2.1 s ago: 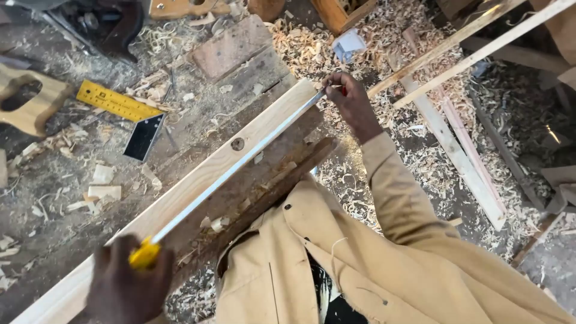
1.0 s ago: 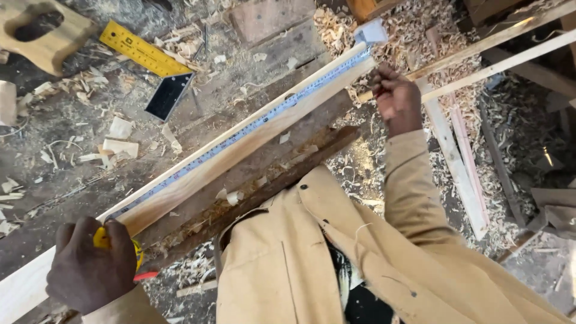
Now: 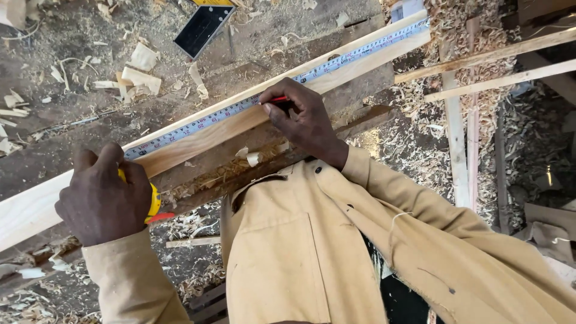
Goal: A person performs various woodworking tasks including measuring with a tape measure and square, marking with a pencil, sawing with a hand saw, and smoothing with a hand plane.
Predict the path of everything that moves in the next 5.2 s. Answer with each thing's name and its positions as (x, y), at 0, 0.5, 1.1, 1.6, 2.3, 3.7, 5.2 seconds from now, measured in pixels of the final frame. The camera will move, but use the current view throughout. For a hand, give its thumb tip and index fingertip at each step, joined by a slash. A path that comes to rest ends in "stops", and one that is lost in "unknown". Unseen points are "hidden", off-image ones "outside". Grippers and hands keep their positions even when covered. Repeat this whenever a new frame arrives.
yellow tape measure: (140, 196) (143, 196) (116, 183) (43, 115) stops
yellow and black try square: (207, 18) (207, 18) (207, 18) (207, 18) (265, 106) (256, 103) outside
red pencil: (279, 99) (275, 100) (318, 108) (291, 71) (315, 75) (286, 110) outside
long pale wooden plank: (184, 144) (184, 144) (184, 144) (182, 135) (180, 142) (174, 140) (243, 66)
left hand: (122, 167)/(122, 175) (121, 167)/(124, 177) (143, 146)/(129, 143) (145, 51)/(95, 19) (252, 157)/(262, 118) (257, 143)/(258, 104) (338, 43)/outside
right hand: (265, 106)/(263, 104) (262, 107)/(257, 103) (306, 114)/(296, 115) (291, 116)/(284, 72) (304, 95)/(305, 67) (275, 96)/(264, 92) outside

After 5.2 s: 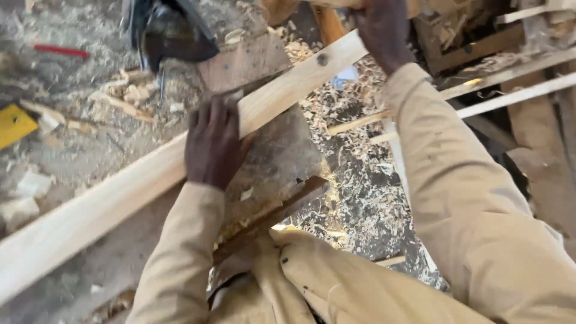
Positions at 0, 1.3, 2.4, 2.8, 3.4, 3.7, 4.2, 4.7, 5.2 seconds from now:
long pale wooden plank: (153, 173) (214, 124) (202, 139) (191, 143) (188, 146) (181, 140) (172, 147) (166, 143) (165, 144)
hand saw with wooden handle: (342, 4) (445, 101) (370, 129) (361, 133) (351, 85) (346, 114) (337, 54) (324, 52) (353, 120)
left hand: (252, 137)/(233, 101) (273, 104)/(241, 78) (297, 111)/(304, 69) (299, 113)/(309, 61) (302, 107)/(313, 63) (299, 106)/(310, 61) (294, 111)/(251, 40) (282, 104)/(251, 41) (277, 111)/(248, 46)
right hand: (357, 9)/(366, 6) (489, 176)/(481, 172) (421, 209)/(412, 188) (415, 211)/(406, 190) (385, 144)/(377, 131) (399, 199)/(394, 183) (368, 86)/(355, 61) (367, 104)/(351, 86) (412, 188)/(386, 161)

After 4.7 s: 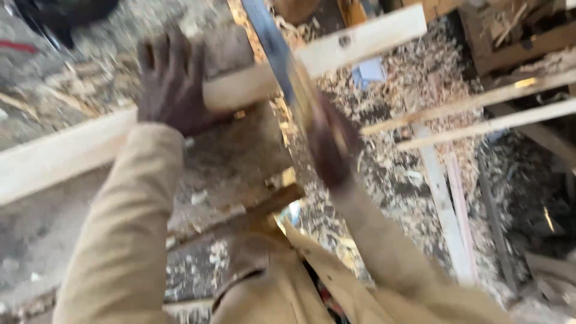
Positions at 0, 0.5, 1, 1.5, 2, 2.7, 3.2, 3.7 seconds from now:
long pale wooden plank: (95, 142) (100, 143) (104, 141) (91, 151) (83, 146) (83, 137) (85, 145) (89, 145)
hand saw with wooden handle: (275, 50) (306, 129) (292, 79) (281, 59) (290, 73) (306, 148) (307, 137) (312, 127)
left hand: (239, 107)/(197, 38) (237, 114)/(198, 45) (249, 115)/(195, 48) (238, 107)/(199, 45) (244, 116)/(196, 40) (240, 111)/(192, 37) (244, 110)/(193, 40) (251, 107)/(192, 41)
right hand: (325, 111)/(314, 90) (367, 216)/(348, 179) (327, 132)/(322, 105) (329, 85)/(316, 65) (334, 133)/(306, 121) (366, 281)/(363, 259) (360, 244)/(355, 223) (357, 223)/(354, 204)

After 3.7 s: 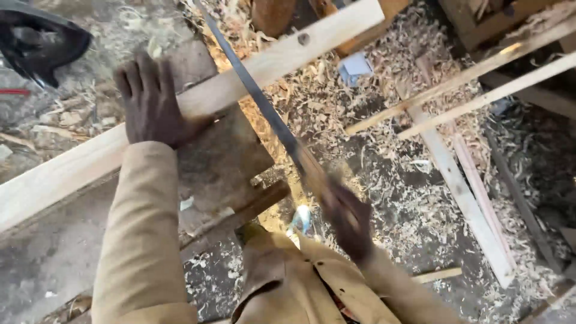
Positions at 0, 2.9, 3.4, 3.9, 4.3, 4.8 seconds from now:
long pale wooden plank: (81, 162) hidden (94, 161) (105, 171) (99, 175) (104, 200)
hand saw with wooden handle: (273, 117) hidden (277, 78) (266, 100) (270, 127) (286, 113)
left hand: (223, 111)/(159, 61) (371, 142)/(372, 91) (194, 93)/(175, 56) (228, 121)/(172, 66) (230, 126)/(176, 68) (201, 159)/(153, 137)

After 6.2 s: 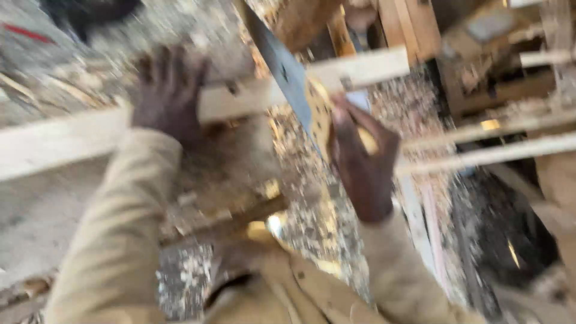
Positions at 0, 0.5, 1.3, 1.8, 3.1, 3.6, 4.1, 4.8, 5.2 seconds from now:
long pale wooden plank: (81, 135) (99, 129) (107, 120) (98, 112) (33, 123) (39, 117) (2, 114) (135, 39) (135, 39)
short wood piece with knot: hidden hidden hidden hidden hidden hidden (328, 105) (200, 118) outside
hand saw with wooden handle: (288, 76) (307, 108) (286, 67) (309, 113) outside (288, 68) stops
black metal hand plane: (90, 13) (90, 13) (90, 13) (90, 13) (90, 13) (90, 13) (90, 13) (90, 13) outside
left hand: (221, 125)/(204, 52) (225, 127)/(208, 53) (229, 127)/(213, 56) (228, 114)/(204, 42) (226, 120)/(196, 54) (229, 121)/(204, 66) (229, 122)/(205, 70) (132, 201)/(102, 141) (0, 153)/outside
right hand: (342, 119)/(331, 100) (354, 176)/(349, 154) (327, 104)/(325, 87) (350, 182)/(344, 163) outside (302, 30)/(320, 70) (342, 47)/(334, 75) (151, 37)/(168, 102) (29, 0)/outside

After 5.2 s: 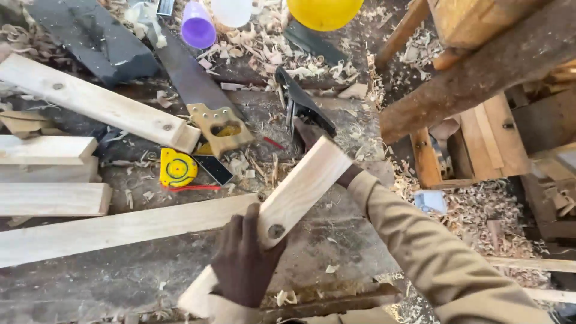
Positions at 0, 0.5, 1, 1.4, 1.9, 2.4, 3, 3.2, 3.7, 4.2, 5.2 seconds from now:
short wood piece with knot: (270, 229) (302, 236) (350, 206) (352, 205) (348, 206) (339, 226) (357, 199) (355, 195) (356, 195) (361, 198) (339, 212)
black metal hand plane: (301, 110) (402, 175) (417, 226) (419, 211) (419, 226) (430, 246) (428, 230) (416, 198) (429, 231) (415, 225) (427, 270)
left hand: (282, 228)/(256, 203) (320, 247)/(304, 214) (369, 218)/(357, 190) (360, 196)/(365, 172) (364, 217)/(368, 174) (351, 234)/(345, 214) (380, 218)/(384, 169) (382, 216)/(379, 167) (382, 218)/(379, 169) (381, 218)/(381, 174) (355, 227)/(340, 200)
right hand: (298, 142)/(298, 120) (448, 176)/(425, 168) (471, 239)/(450, 240) (463, 214)/(444, 208) (461, 229)/(440, 218) (476, 250)/(466, 266) (478, 235)/(457, 226) (460, 211)/(445, 220) (470, 233)/(464, 253) (463, 233)/(446, 234) (472, 279)/(453, 274)

